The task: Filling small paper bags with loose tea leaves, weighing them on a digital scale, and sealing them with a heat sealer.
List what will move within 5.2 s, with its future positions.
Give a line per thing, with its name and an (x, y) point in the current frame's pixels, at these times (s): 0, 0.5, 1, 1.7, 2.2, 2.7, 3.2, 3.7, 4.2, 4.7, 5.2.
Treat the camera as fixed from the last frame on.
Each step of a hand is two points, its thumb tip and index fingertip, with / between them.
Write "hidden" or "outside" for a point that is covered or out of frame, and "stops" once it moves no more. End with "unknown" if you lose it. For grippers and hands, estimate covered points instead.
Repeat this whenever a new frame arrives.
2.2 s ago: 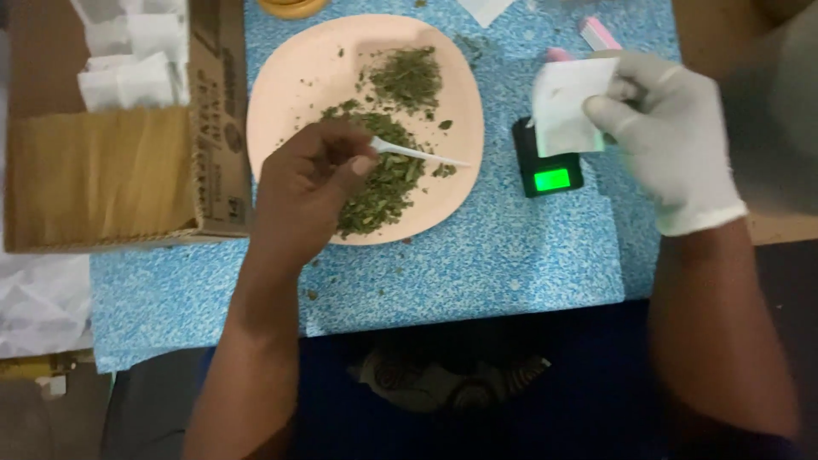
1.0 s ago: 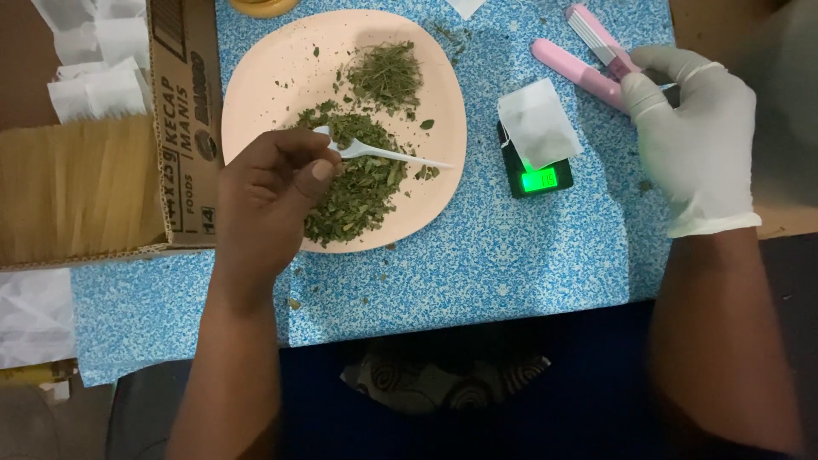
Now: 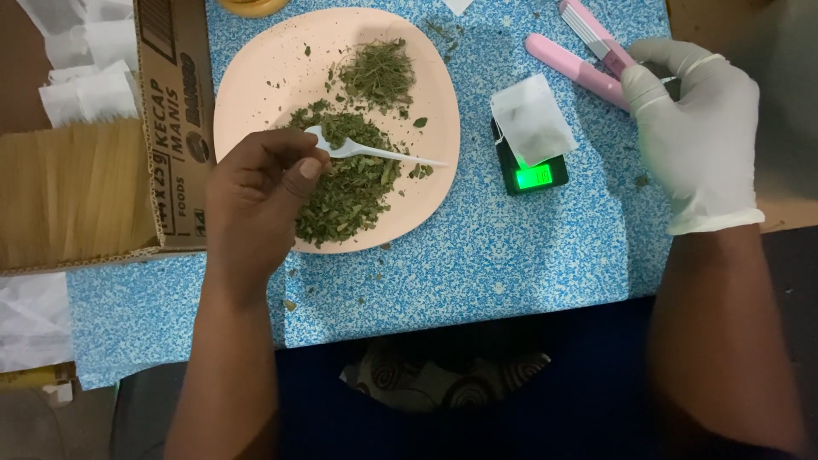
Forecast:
white paper tea bag: (533, 120) (533, 120) (533, 120) (533, 120) (533, 120) (531, 121) (529, 122) (516, 106) (347, 161) (305, 164) (294, 163)
left hand: (312, 164)/(311, 144) (309, 162)/(310, 141) (308, 162)/(308, 142) (308, 161)/(306, 142) (308, 162)/(307, 142) (307, 161)/(307, 141) (307, 163)/(306, 143) (314, 160)/(313, 140) (322, 163)/(298, 128) (282, 150)/(255, 132) (261, 152)/(257, 128)
right hand: (638, 72)/(622, 57) (635, 69)/(619, 57) (637, 71)/(620, 59) (638, 72)/(621, 58) (589, 86)/(577, 59) (558, 82)/(538, 55) (549, 83)/(535, 50) (545, 74)/(532, 48) (371, 131)/(352, 104) (316, 156)/(288, 110) (308, 156)/(262, 125)

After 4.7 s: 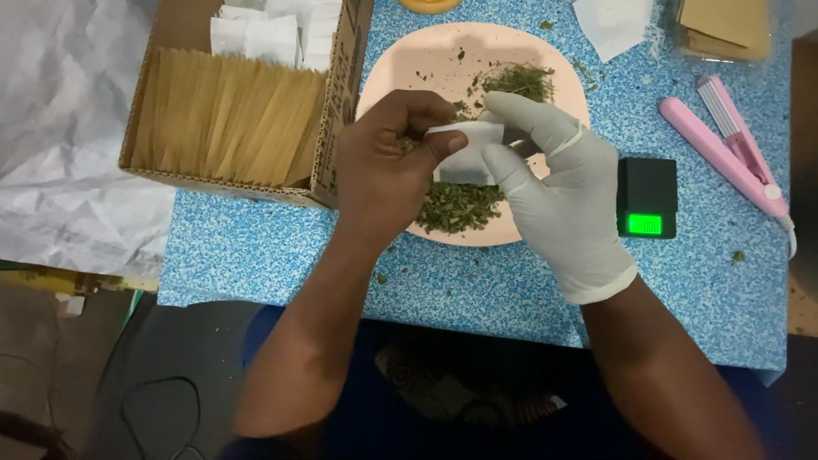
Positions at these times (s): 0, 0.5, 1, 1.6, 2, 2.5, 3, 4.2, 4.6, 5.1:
white paper tea bag: (467, 152) (463, 149) (465, 141) (449, 123) (435, 122) stops
left hand: (459, 134)/(447, 111) (445, 131)/(459, 109) (453, 128)/(450, 81) (448, 133)/(434, 110) (444, 133)/(434, 103) (450, 134)/(439, 104) (450, 136)/(437, 101) (452, 136)/(441, 104) stops
right hand: (495, 148)/(494, 101) (490, 146)/(473, 108) (498, 135)/(477, 107) (620, 141)/(610, 101) (680, 184)/(679, 146) (672, 192)/(665, 147) (669, 193)/(663, 151) (679, 220)/(703, 153) (701, 210)/(706, 142) (709, 194)/(707, 150)

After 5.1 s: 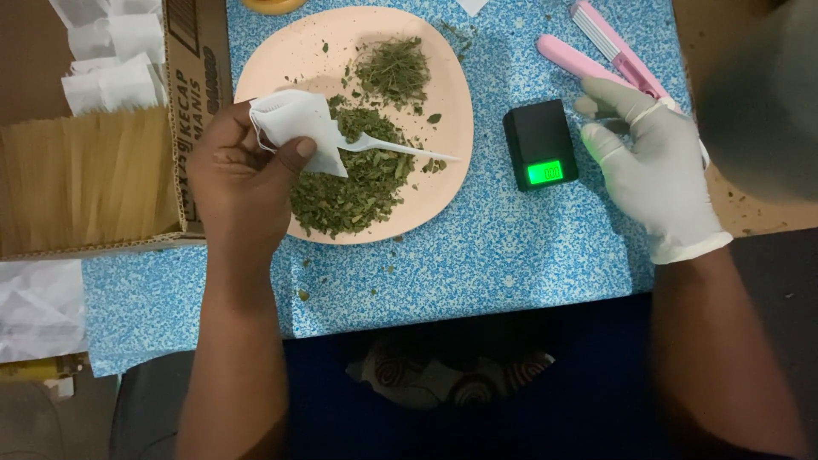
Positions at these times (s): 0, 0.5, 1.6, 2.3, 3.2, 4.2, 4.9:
white paper tea bag: (300, 130) (300, 130) (425, 158) (437, 150) (494, 122) (539, 116) (539, 116)
left hand: (310, 142)/(286, 108) (310, 144)/(284, 111) (426, 173)/(401, 133) (406, 165)/(417, 152) (434, 183)/(396, 104) (377, 160)/(337, 94) (365, 154)/(319, 88)
right hand: (593, 128)/(580, 84) (594, 129)/(583, 85) (445, 176)/(433, 135) (454, 174)/(445, 129) (509, 144)/(508, 91) (591, 107)/(574, 64) (616, 83)/(612, 58)

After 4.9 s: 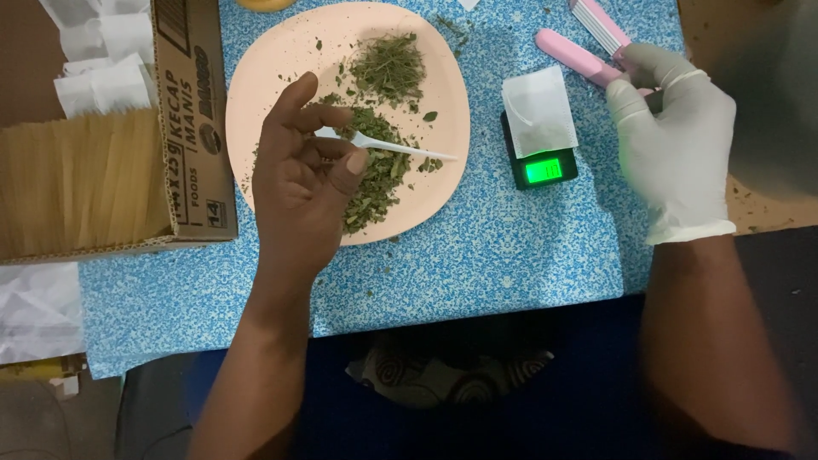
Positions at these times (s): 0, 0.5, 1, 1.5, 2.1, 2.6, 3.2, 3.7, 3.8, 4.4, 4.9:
white paper tea bag: (539, 112) (539, 112) (539, 112) (539, 112) (538, 112) (506, 101) (274, 134) (215, 119) (211, 121) (211, 123) (243, 132)
white plastic spoon: (385, 146) (385, 146) (385, 146) (385, 146) (385, 146) (385, 146) (385, 146) (378, 143) (384, 141) (397, 135) (405, 126)
left hand: (359, 154)/(311, 87) (356, 156)/(312, 88) (358, 156)/(315, 89) (358, 157)/(315, 90) (322, 146)/(264, 78) (250, 132)/(206, 84) (244, 145)/(238, 102) (179, 127)/(185, 107) (176, 128)/(176, 108) (170, 132)/(181, 115) (204, 134)/(213, 130)
right hand: (617, 78)/(613, 52) (619, 81)/(617, 52) (619, 81)/(618, 51) (613, 82)/(613, 50) (561, 62)/(550, 41) (522, 63)/(523, 12) (294, 92)/(278, 29) (393, 145)/(391, 116) (406, 145)/(405, 124) (419, 136)/(430, 137) (432, 133)/(438, 123)

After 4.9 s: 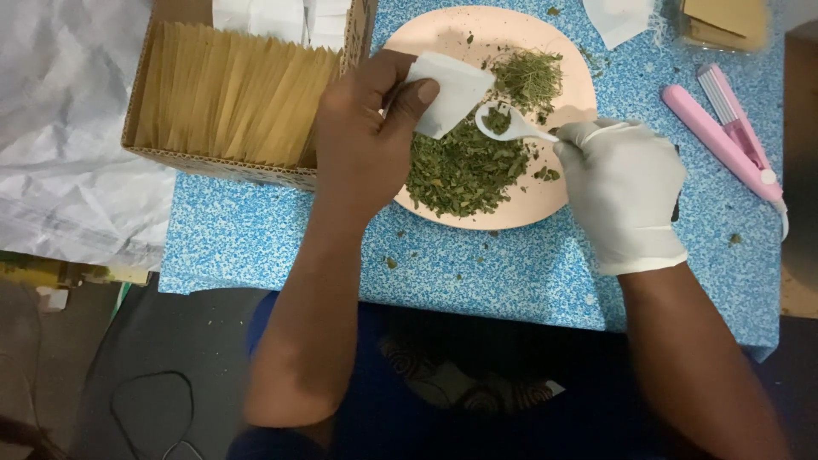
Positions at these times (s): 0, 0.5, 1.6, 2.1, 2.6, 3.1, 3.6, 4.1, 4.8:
white paper tea bag: (447, 93) (455, 102) (485, 146) (478, 151) (493, 151) (499, 138) (474, 110) (481, 114) (505, 120)
white plastic spoon: (534, 133) (541, 138) (565, 110) (555, 115) (567, 97) (537, 91) (577, 58) hidden hidden
left hand: (428, 85)/(426, 83) (432, 89)/(432, 100) (470, 123)/(446, 152) (470, 116)/(465, 146) (478, 121)/(495, 119) (480, 110)/(492, 100) (449, 86)/(469, 75) (450, 85)/(465, 104) (473, 101)/(468, 91)
right hand: (560, 146)/(563, 139) (567, 151)/(563, 144) (612, 126)/(613, 104) (617, 134)/(606, 116) (612, 68)/(620, 108) (612, 54)/(609, 80) (641, 54)/(623, 51) (527, 124)/(521, 88) (520, 137)/(519, 119)

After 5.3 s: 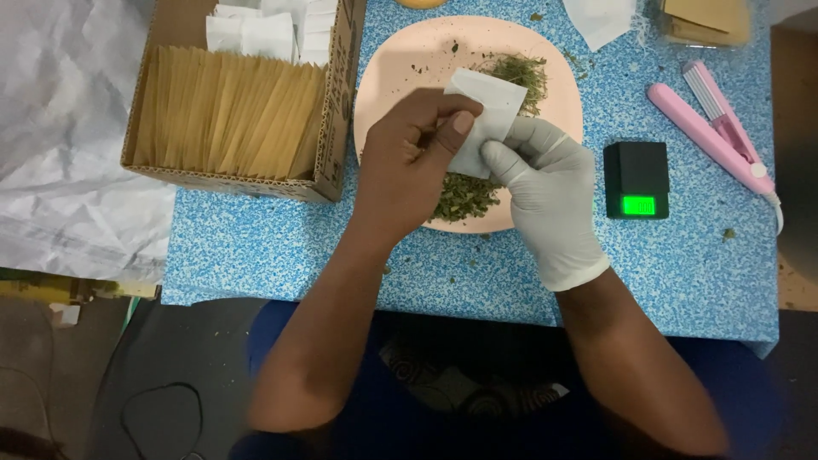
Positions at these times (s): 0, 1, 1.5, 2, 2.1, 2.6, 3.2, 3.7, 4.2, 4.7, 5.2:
white paper tea bag: (483, 120) (478, 142) (469, 141) (459, 138) (457, 138) (460, 138) (455, 139) (455, 137) (472, 145) (538, 173) (602, 149)
left hand: (463, 117)/(478, 112) (468, 130)/(452, 90) (462, 129)/(443, 93) (452, 128)/(436, 99) (451, 128)/(434, 100) (454, 127)/(436, 100) (449, 128)/(430, 99) (450, 127)/(432, 97) (470, 135)/(454, 108) (535, 159)/(521, 125) (541, 162)/(530, 115)
right hand: (485, 145)/(483, 128) (508, 163)/(501, 139) (693, 160)/(685, 105) (668, 166)/(663, 131) (667, 164)/(660, 132) (666, 164)/(660, 134) (697, 203)/(695, 115) (674, 200)/(687, 138) (684, 191)/(693, 133) (572, 194)/(587, 144) (628, 170)/(662, 107)

